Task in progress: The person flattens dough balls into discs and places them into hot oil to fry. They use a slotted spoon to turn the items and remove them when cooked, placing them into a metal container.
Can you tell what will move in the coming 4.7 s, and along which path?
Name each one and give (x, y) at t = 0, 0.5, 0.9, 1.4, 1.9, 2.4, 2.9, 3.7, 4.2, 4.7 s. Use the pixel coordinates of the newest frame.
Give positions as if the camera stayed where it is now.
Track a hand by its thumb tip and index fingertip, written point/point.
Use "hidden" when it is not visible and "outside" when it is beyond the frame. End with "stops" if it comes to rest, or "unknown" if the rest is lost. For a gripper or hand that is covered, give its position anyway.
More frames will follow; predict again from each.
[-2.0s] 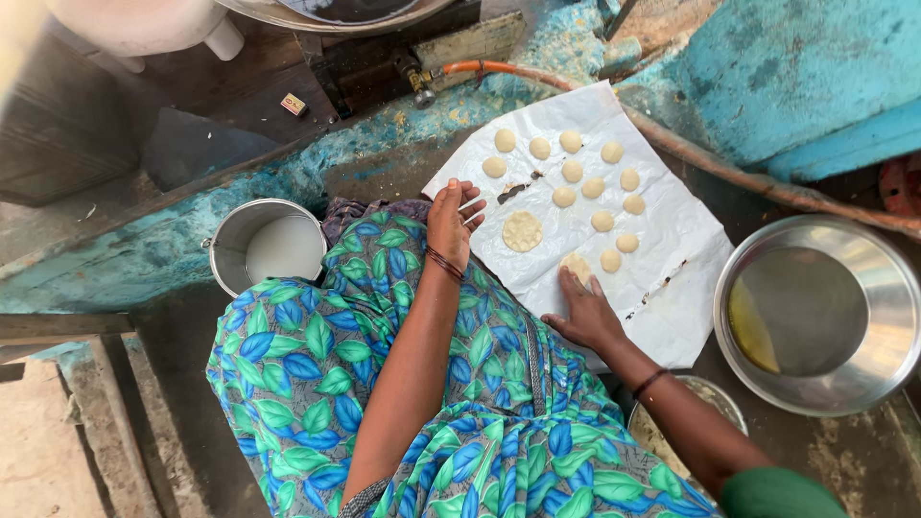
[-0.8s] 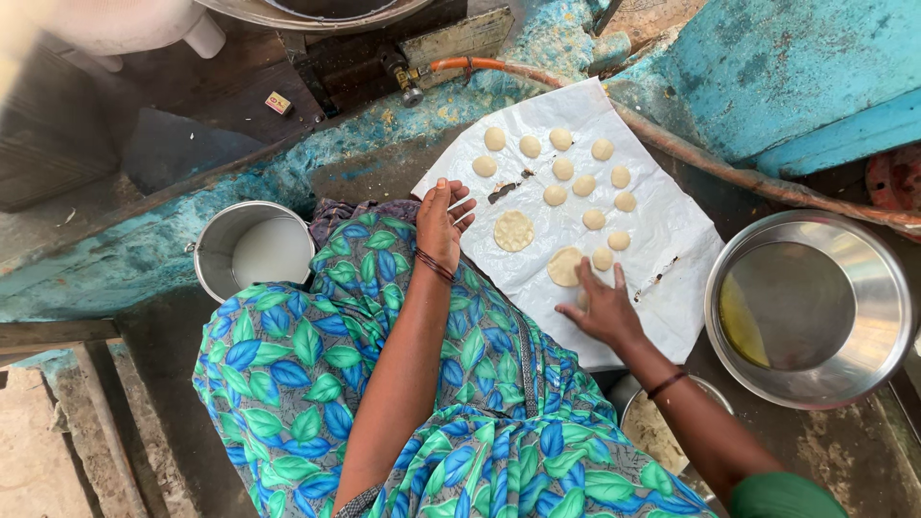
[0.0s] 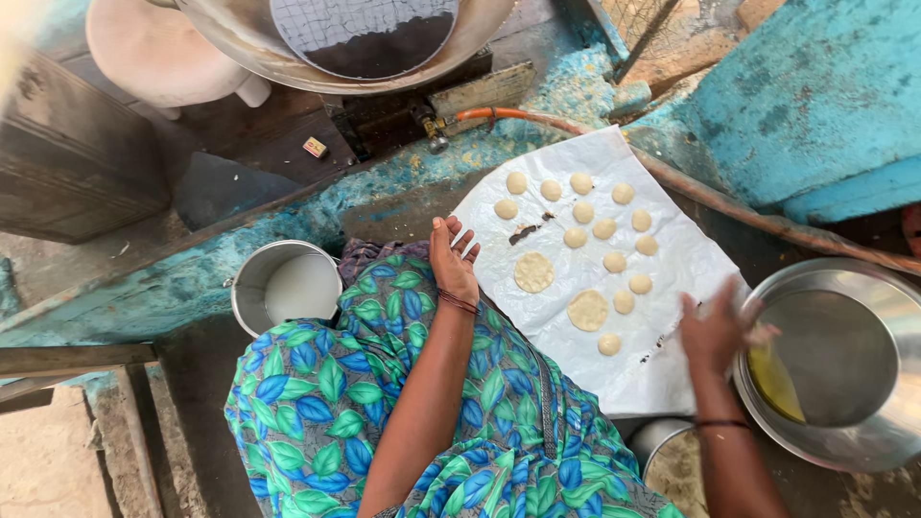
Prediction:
round dough piece: (505, 209) (498, 207) (489, 233) (486, 242) (488, 228) (483, 232) (488, 229) (489, 228) (489, 228) (487, 220)
left hand: (435, 225)/(453, 222) (428, 227)/(448, 221) (441, 214)/(458, 213) (436, 218)/(452, 218) (438, 221)/(456, 219) (431, 220)/(453, 217) (447, 195)/(466, 196) (447, 201)/(461, 205) stops
right hand: (681, 298)/(733, 275) (495, 228)/(506, 209) (504, 239)/(508, 222) (499, 238)/(500, 219) (489, 247)/(498, 208) (484, 247)/(496, 208) (485, 280)/(491, 230) (479, 250)/(490, 213) (490, 255)/(509, 210) (484, 274)/(488, 234)

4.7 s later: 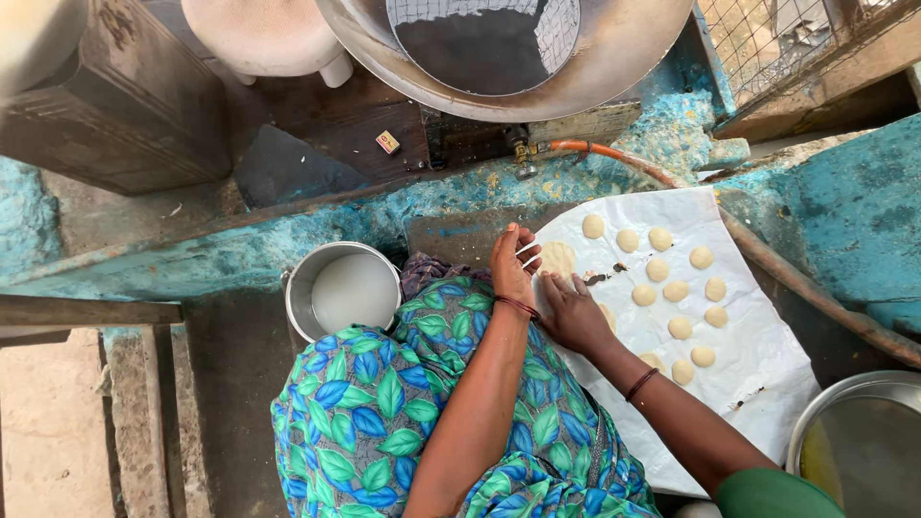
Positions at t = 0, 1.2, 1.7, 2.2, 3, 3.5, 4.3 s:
round dough piece: (606, 318) (606, 318) (606, 318) (606, 318) (588, 335) (617, 244) (496, 10)
round dough piece: (555, 260) (558, 281) (539, 185) (513, 61) stops
left hand: (511, 231)/(523, 237) (495, 240)/(509, 247) (500, 238)/(515, 247) (501, 239)/(516, 248) (507, 243)/(520, 251) (517, 241)/(533, 250) (522, 242)/(537, 252)
right hand: (538, 311)/(549, 271) (553, 274)/(557, 272) (501, 5)/(528, 38) (594, 245)/(601, 232) (578, 321)/(597, 299) (632, 221)/(623, 230) outside

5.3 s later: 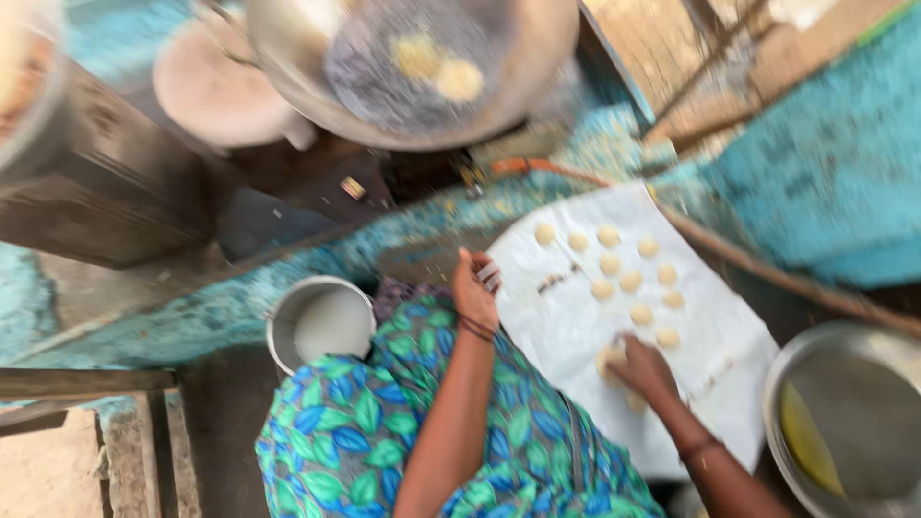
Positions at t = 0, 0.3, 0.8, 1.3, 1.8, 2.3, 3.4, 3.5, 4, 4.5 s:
slotted metal spoon: outside outside outside outside outside outside outside outside outside (551, 64)
round dough piece: (612, 363) (620, 357) (444, 18) (380, 67) stops
left hand: (460, 254)/(481, 261) (465, 255)/(484, 260) (482, 238)/(497, 246) (478, 240)/(494, 248) (466, 245)/(484, 253) (459, 262)/(480, 266) (399, 235)/(422, 232) (365, 226)/(389, 219) (359, 259)/(385, 255) (391, 250)/(414, 252)
right hand: (614, 357)/(619, 342) (613, 338)/(615, 340) outside/(450, 6) (384, 22)/(392, 28) (774, 318)/(818, 321) (549, 298)/(569, 261) outside outside (660, 97)/(650, 96) (600, 231)/(613, 240)

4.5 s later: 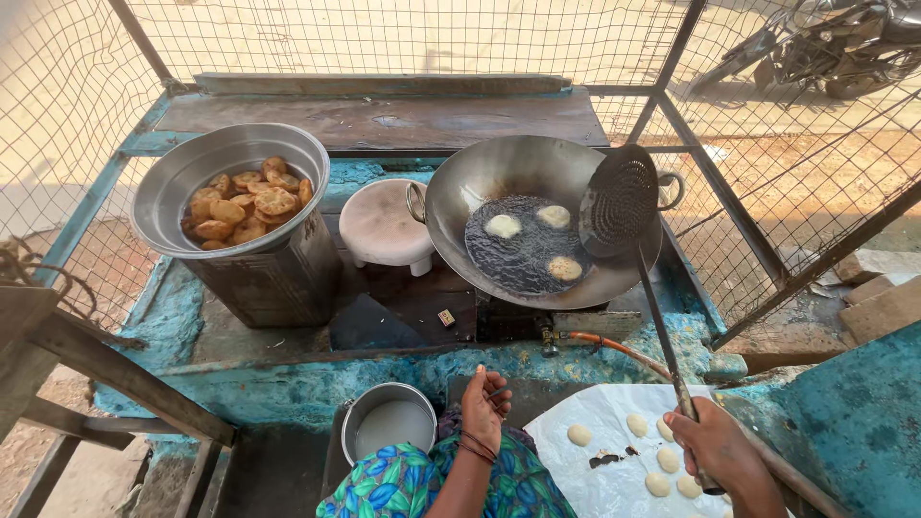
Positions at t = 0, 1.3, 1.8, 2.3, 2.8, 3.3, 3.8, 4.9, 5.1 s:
slotted metal spoon: (648, 288) (627, 287) (626, 312) (600, 314) (576, 299) (654, 278) (632, 268) (547, 298) (546, 289)
round dough piece: (502, 226) (502, 226) (502, 226) (502, 226) (502, 226) (502, 226) (502, 226) (468, 232) (472, 232)
round dough piece: (554, 216) (554, 216) (554, 216) (554, 216) (554, 216) (554, 216) (554, 216) (469, 210) (475, 208)
round dough piece: (564, 268) (564, 268) (564, 268) (564, 268) (564, 268) (564, 268) (564, 268) (481, 192) (482, 188)
right hand: (665, 414)/(676, 426) (680, 459)/(689, 466) (678, 471)/(686, 482) (653, 459)/(658, 469) (640, 456)/(645, 461) (673, 412)/(684, 421) (672, 413)/(678, 417) (585, 419)/(578, 416) (575, 423)/(573, 415)

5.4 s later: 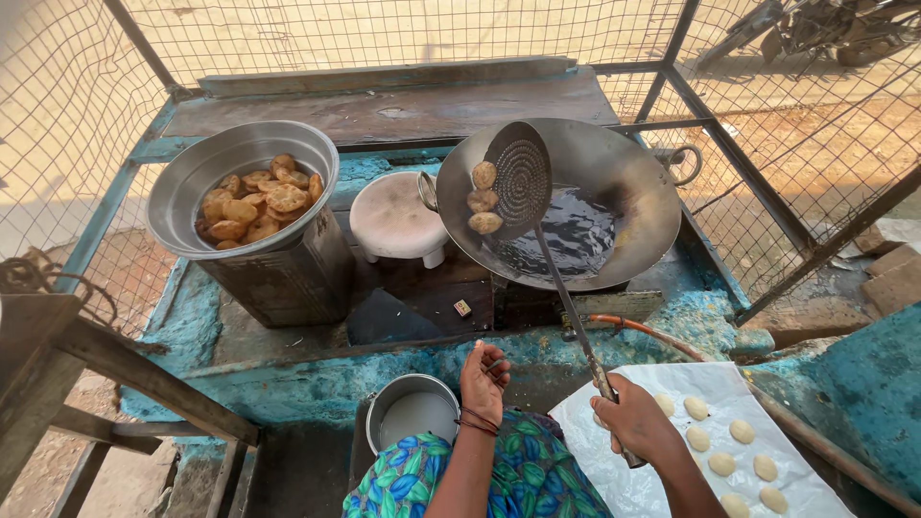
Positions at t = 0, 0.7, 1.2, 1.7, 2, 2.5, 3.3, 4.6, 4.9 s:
slotted metal spoon: (554, 269) (555, 258) (556, 266) (554, 267) (549, 211) (446, 196) (698, 130) hidden hidden
round dough piece: (485, 223) (491, 218) (488, 221) (467, 213) (449, 143) (261, 234) (261, 234) hidden hidden
round dough piece: (482, 200) (504, 189) (489, 196) (455, 195) (423, 120) hidden hidden hidden hidden
round dough piece: (484, 174) (498, 166) (486, 173) (468, 173) (439, 95) hidden hidden hidden hidden
left hand: (475, 345)/(490, 351) (467, 343)/(483, 347) (471, 344)/(486, 350) (470, 339)/(482, 344) (473, 338)/(484, 344) (465, 335)/(476, 342) (459, 343)/(474, 347) (583, 378)/(581, 379) (560, 378)/(563, 378)
right hand: (594, 399)/(594, 394) (605, 393)/(607, 380) (605, 401)/(609, 385) (609, 390)/(606, 383) (618, 357)/(609, 342) (511, 295)/(508, 283) (742, 191)/(733, 193) (613, 432)/(621, 400) (600, 404)/(606, 381)

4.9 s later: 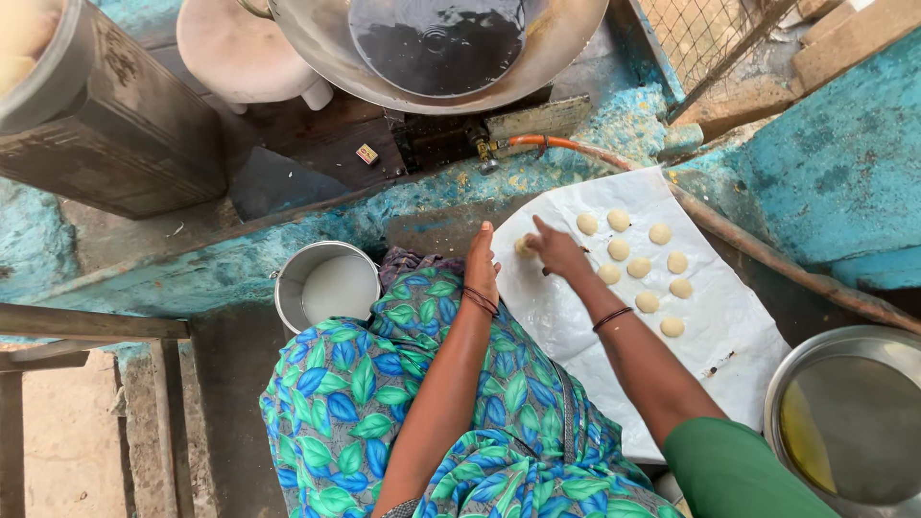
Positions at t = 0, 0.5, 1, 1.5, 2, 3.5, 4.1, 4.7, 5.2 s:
small dough ball: (607, 273) (607, 273) (607, 273) (607, 273) (607, 273) (607, 273) (607, 273) (607, 273) (573, 304)
left hand: (487, 231)/(493, 229) (492, 220)/(505, 224) (506, 235)/(512, 242) (507, 234)/(514, 245) (506, 234)/(513, 244) (503, 233)/(508, 236) (500, 239)/(508, 240) stops
right hand: (531, 248)/(536, 223) (545, 258)/(548, 226) (526, 257)/(543, 222) (525, 275)/(553, 228) (514, 273)/(534, 227) (683, 295)/(735, 281) (559, 328)/(582, 294) (583, 286)/(588, 268) (581, 304)/(587, 292)

